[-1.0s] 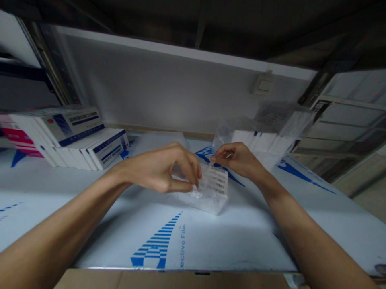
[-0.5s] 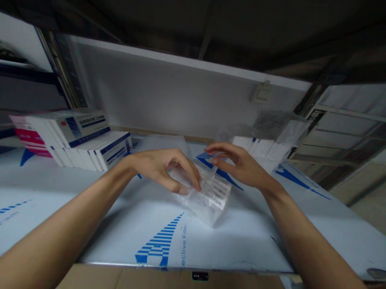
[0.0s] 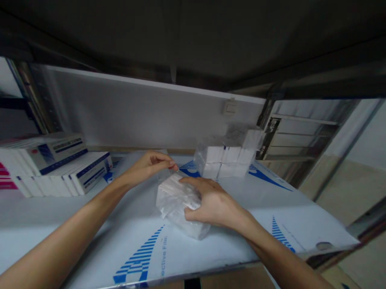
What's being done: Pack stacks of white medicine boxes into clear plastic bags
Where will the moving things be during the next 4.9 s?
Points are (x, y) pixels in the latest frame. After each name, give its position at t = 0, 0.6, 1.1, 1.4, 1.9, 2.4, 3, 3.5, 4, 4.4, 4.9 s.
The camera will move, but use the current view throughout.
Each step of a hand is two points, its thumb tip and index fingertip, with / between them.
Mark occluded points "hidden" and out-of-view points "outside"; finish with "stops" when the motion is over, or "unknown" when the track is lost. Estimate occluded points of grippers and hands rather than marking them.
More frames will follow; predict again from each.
bagged bundle of white medicine boxes: (182, 207) (233, 128) (231, 135) stops
clear plastic bag: (138, 167) (138, 167) (138, 167) (138, 167) (156, 169) (152, 172) (156, 170) (159, 169) stops
left hand: (178, 163)/(178, 171) (210, 149)/(213, 140) (212, 155)/(216, 147) (203, 158)/(209, 142) (152, 167)/(154, 163) (145, 171)/(149, 170) (143, 165)/(150, 165) (147, 167)/(154, 166) (150, 167)/(160, 164) (151, 168)/(158, 165) (147, 166)/(159, 157)
right hand: (186, 211)/(180, 179) (230, 123)/(233, 114) (224, 128)/(226, 121) (214, 123)/(211, 116) (173, 169)/(169, 167) (165, 182)/(164, 180) (168, 174)/(175, 176) (180, 172)/(172, 167) (174, 173)/(172, 169) (181, 169)/(171, 164) (179, 171)/(171, 166)

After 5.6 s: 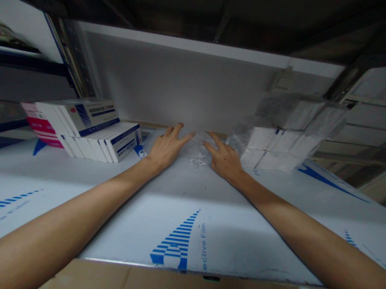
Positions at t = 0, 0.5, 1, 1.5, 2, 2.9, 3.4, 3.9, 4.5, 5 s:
clear plastic bag: (194, 149) (193, 148) (194, 148) (195, 148) (196, 148) (196, 149) (196, 148) (196, 148) (202, 167) (204, 182)
left hand: (178, 145)/(194, 133) (180, 144)/(186, 143) (178, 144)/(197, 135) (180, 143)/(188, 141) (183, 144)/(187, 141) (185, 146)/(181, 147) (178, 142)/(184, 139) (172, 141)/(188, 134) (179, 177)/(188, 160) (189, 189)/(194, 171)
right hand: (216, 154)/(203, 142) (213, 154)/(201, 149) (213, 153)/(205, 145) (212, 152)/(208, 148) (214, 155)/(207, 135) (213, 152)/(209, 150) (217, 152)/(210, 145) (219, 154)/(210, 142) (227, 181)/(218, 169) (220, 189)/(211, 173)

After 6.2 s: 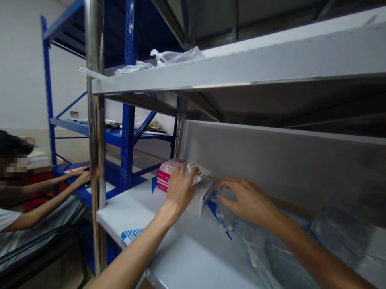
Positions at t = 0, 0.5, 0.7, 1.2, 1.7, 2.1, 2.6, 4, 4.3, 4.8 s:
clear plastic bag: (286, 261) (286, 261) (286, 261) (286, 261) (286, 261) outside outside (322, 277) (338, 271) (331, 264)
stack of white and blue medicine boxes: (194, 173) (333, 214) (361, 234) (358, 257) (329, 272) (342, 280) stops
left hand: (193, 182)/(197, 168) (288, 211)/(315, 199) (305, 226)/(333, 208) (310, 261)/(309, 203) (288, 282)/(301, 233) (275, 265)/(272, 241) (274, 260)/(279, 248) (264, 239)/(248, 229) (308, 219)/(303, 208) (364, 245)/(339, 258)

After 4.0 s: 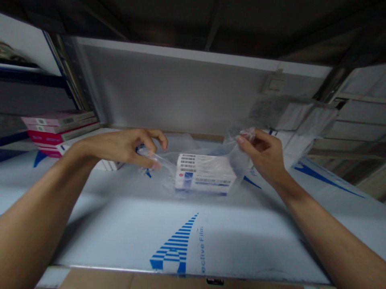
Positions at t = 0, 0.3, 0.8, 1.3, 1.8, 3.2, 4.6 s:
clear plastic bag: (202, 177) (206, 168) (208, 165) (206, 169) (208, 173) (214, 177) (262, 107)
stack of white and blue medicine boxes: (204, 174) (204, 174) (204, 174) (204, 174) (204, 174) (213, 179) (262, 109)
left hand: (159, 167)/(147, 164) (177, 129)/(184, 122) (229, 142)/(216, 158) (222, 140)/(222, 146) (207, 152)/(226, 153) (215, 183)/(207, 187) (252, 148)/(254, 127)
right hand: (234, 139)/(239, 144) (241, 130)/(248, 129) (222, 137)/(223, 126) (219, 151)/(223, 154) (219, 154)/(216, 133) (222, 152)/(220, 146) (247, 96)/(257, 88)

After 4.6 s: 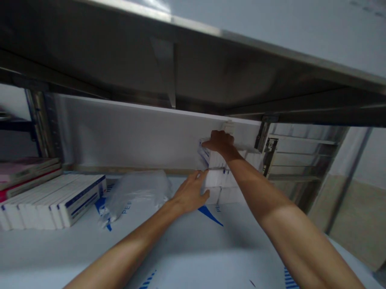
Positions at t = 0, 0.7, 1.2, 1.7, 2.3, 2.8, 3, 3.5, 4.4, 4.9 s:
clear plastic bag: (139, 191) (139, 191) (141, 203) (143, 207) (145, 206) (146, 205) (149, 208) (151, 202) (153, 206) (153, 202)
left hand: (208, 191)/(209, 171) (154, 200)/(158, 190) (144, 199)/(155, 192) (140, 195)/(149, 191) (139, 195)/(149, 187) (142, 192)/(151, 188) (149, 195)/(154, 193) (140, 192)/(150, 188) (147, 196)/(158, 191) (135, 197)/(153, 180)
right hand: (203, 145)/(211, 138) (165, 191)/(164, 186) (168, 202)/(165, 198) (170, 201)/(166, 200) (168, 202)/(170, 202) (167, 196)/(175, 205) (175, 188)/(179, 201) (183, 178)/(185, 187) (187, 193)/(179, 191) (183, 194)/(178, 191)

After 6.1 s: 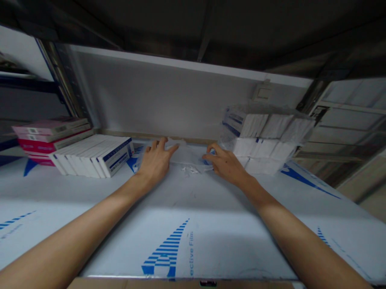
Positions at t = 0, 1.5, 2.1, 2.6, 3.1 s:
clear plastic bag: (189, 157) (190, 157) (191, 160) (190, 163) (195, 167)
left hand: (164, 156)/(176, 145) (162, 156)/(175, 148) (173, 156)/(169, 159) (168, 158)/(173, 155) (178, 170)/(180, 160)
right hand: (214, 159)/(203, 159) (214, 162)/(208, 159) (214, 164)/(205, 156) (205, 164)/(203, 160) (212, 172)/(210, 164)

